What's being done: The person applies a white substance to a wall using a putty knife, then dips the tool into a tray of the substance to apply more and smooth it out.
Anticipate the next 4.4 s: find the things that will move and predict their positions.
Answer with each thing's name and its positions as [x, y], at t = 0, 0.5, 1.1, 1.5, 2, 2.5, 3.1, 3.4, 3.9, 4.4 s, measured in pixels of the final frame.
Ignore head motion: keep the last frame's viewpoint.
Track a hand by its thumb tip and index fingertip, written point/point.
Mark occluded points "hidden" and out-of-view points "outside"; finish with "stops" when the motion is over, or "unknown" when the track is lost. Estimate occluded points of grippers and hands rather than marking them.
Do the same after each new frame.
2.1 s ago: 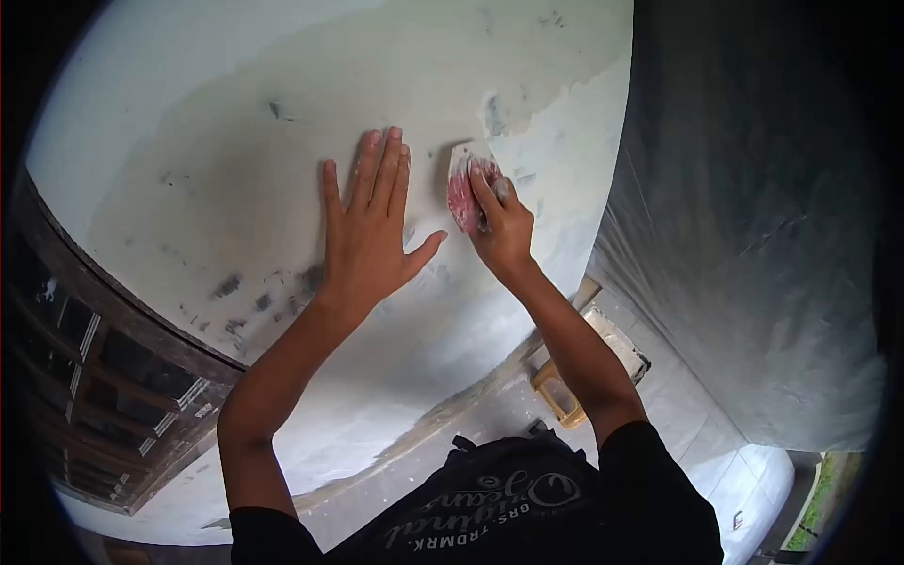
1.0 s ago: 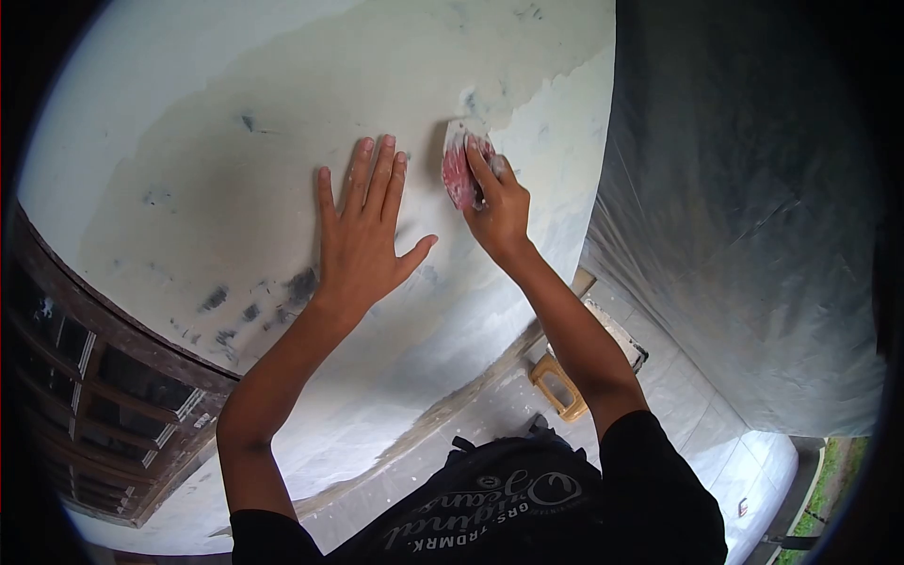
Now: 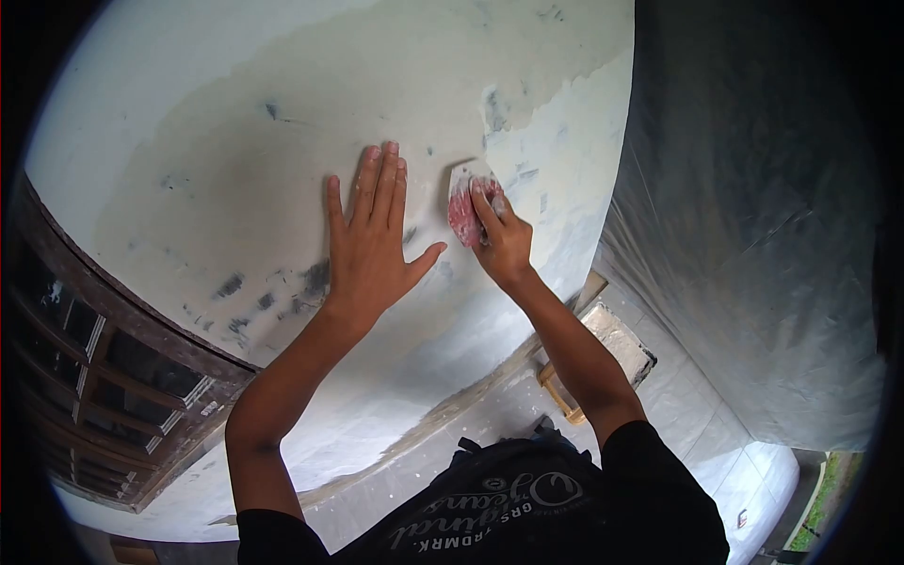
red putty knife: [472, 203] [471, 223] [471, 205] [455, 222] [438, 212] [458, 198] [476, 223] [470, 147] [472, 149] [476, 157]
right hand: [475, 228]/[472, 184] [473, 247]/[469, 205] [474, 231]/[469, 187] [467, 249]/[452, 210] [449, 234]/[432, 194] [465, 229]/[454, 184] [484, 248]/[475, 206] [478, 186]/[477, 132] [475, 184]/[474, 131] [473, 192]/[477, 139]

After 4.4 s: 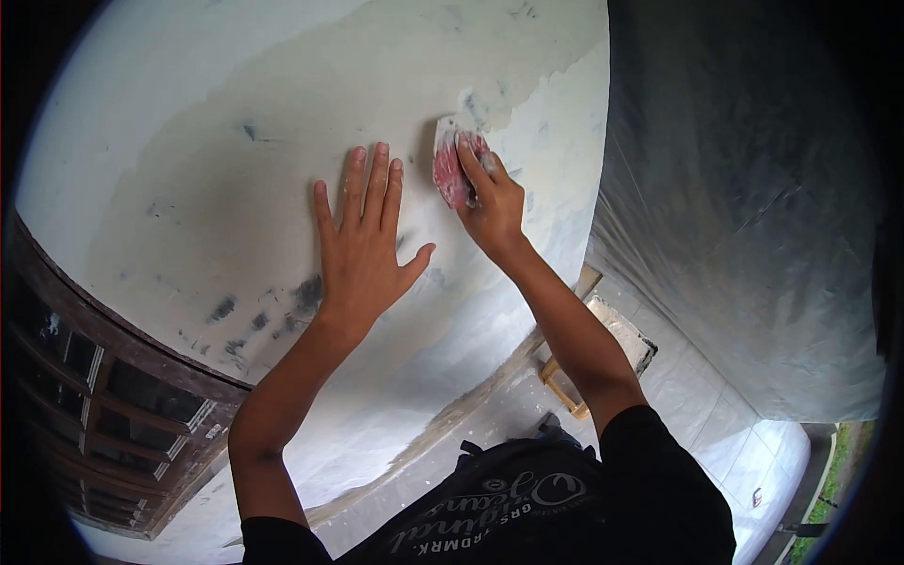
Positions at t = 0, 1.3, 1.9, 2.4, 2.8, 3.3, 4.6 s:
red putty knife: [458, 161] [449, 195] [551, 180] [582, 136] [516, 119] [468, 118] [556, 203]
left hand: [425, 244]/[395, 164] [441, 255]/[409, 170] [462, 254]/[435, 166] [471, 233]/[437, 147] [461, 218]/[422, 134] [442, 237]/[410, 139] unknown
right hand: [458, 196]/[456, 143] [463, 223]/[450, 180] [547, 205]/[537, 189] [588, 158]/[577, 133] [523, 159]/[529, 106] [489, 149]/[467, 114] [564, 230]/[558, 219]

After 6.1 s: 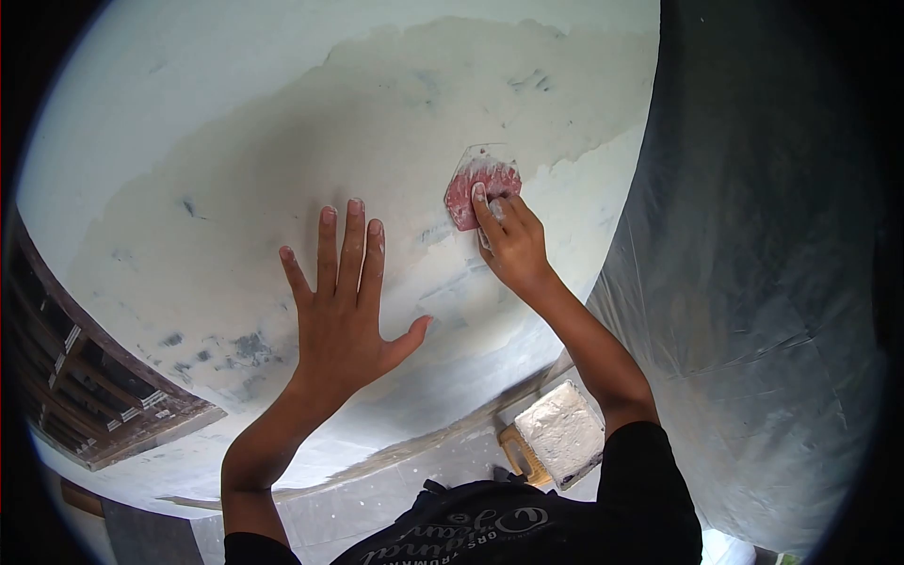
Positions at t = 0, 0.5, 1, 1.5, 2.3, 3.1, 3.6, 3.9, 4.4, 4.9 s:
red putty knife: [480, 188] [482, 219] [538, 296] [562, 236] [526, 250] [511, 185] [510, 186] [454, 258] [415, 252] [483, 173]
right hand: [489, 227]/[477, 191] [489, 256]/[476, 225] [531, 324]/[541, 294] [560, 266]/[570, 238] [531, 285]/[523, 253] [492, 227]/[512, 187] [488, 214]/[517, 177] [441, 290]/[463, 244] [413, 290]/[426, 242] [466, 214]/[487, 170]

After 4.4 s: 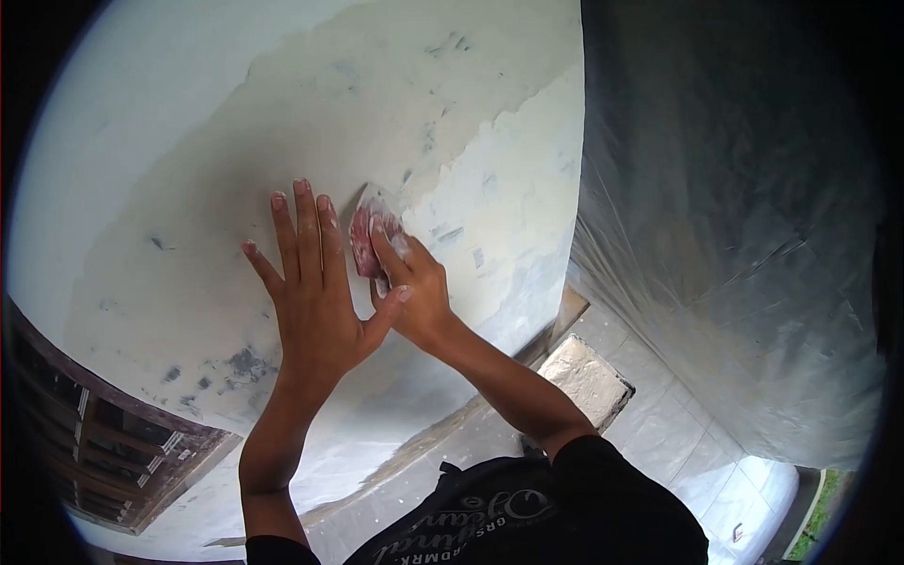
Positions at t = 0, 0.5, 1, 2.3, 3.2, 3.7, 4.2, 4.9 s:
red putty knife: [374, 233] [423, 142] [494, 214] [496, 207] [541, 207] [545, 183] [470, 139] [491, 161]
left hand: [399, 284]/[322, 200] [406, 286]/[336, 198] [409, 280]/[343, 199] [439, 280]/[383, 196] [454, 297]/[402, 224] [465, 288]/[411, 223] [454, 297]/[394, 233] [450, 296]/[389, 231]
right hand: [382, 270]/[381, 220] [416, 186]/[425, 138] [485, 248]/[494, 202] [494, 227]/[496, 178] [557, 225]/[550, 214] [555, 210]/[557, 187] [482, 176]/[477, 146] [508, 197]/[500, 171]

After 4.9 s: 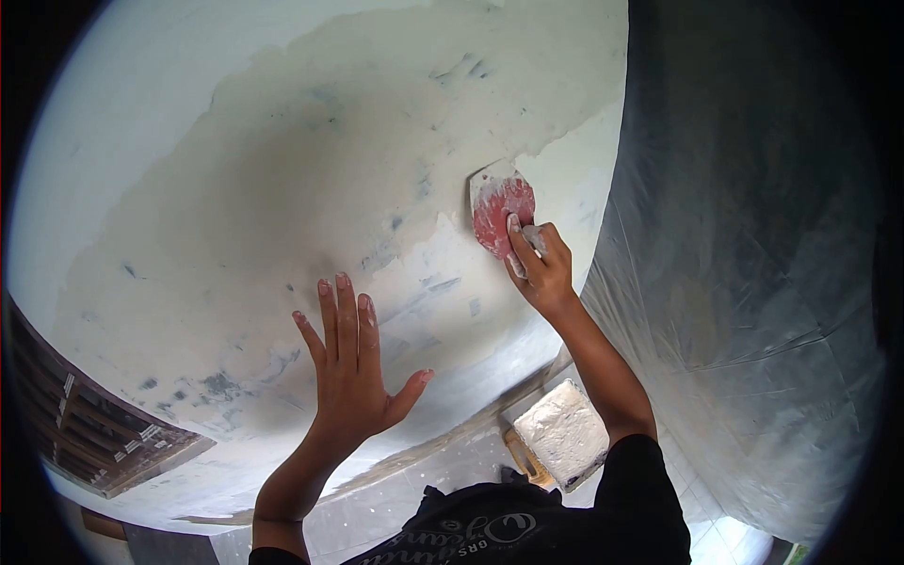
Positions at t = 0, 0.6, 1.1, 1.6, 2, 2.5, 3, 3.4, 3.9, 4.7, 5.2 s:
red putty knife: [501, 209] [595, 303] [580, 393] [603, 418] [607, 433] [564, 426] [545, 416] [540, 419] [549, 418] stops
left hand: [426, 367]/[364, 293] [479, 384]/[441, 312] [484, 431]/[456, 369] [534, 423]/[529, 385] [555, 420]/[552, 397] [540, 407]/[537, 396] [530, 408]/[527, 400] stops
right hand: [514, 251]/[509, 223] [613, 331]/[606, 322] [583, 421]/[586, 402] [607, 435]/[610, 419] [609, 444]/[612, 434] [566, 431]/[570, 428] [547, 421]/[550, 421] [541, 424]/[546, 421] [550, 425]/[554, 420] [548, 418]/[552, 417] [546, 418]/[551, 413]

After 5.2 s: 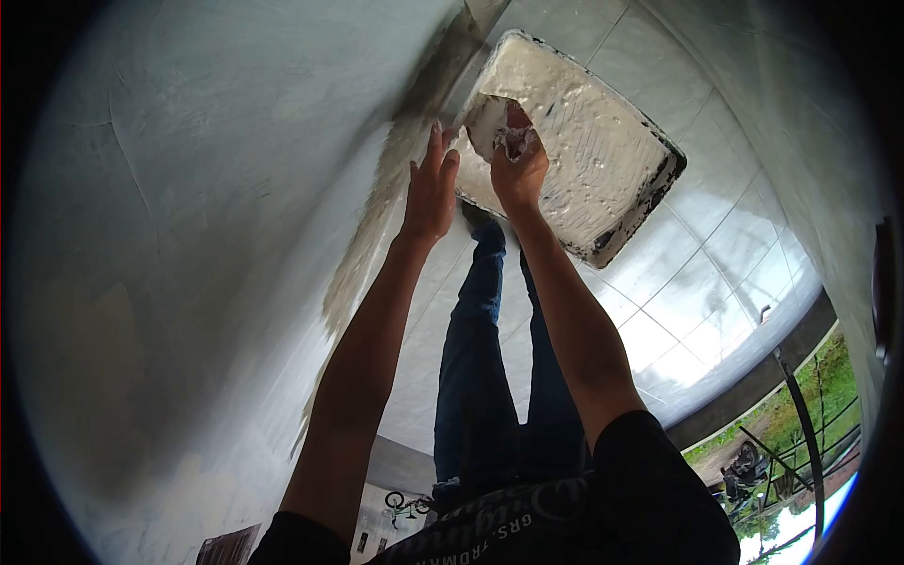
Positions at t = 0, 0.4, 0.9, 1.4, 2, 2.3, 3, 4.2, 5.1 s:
red putty knife: [499, 127] [514, 148] [493, 534] hidden hidden hidden hidden hidden hidden
right hand: [505, 142]/[512, 125] [526, 165]/[524, 148] [578, 545]/[611, 517] unknown

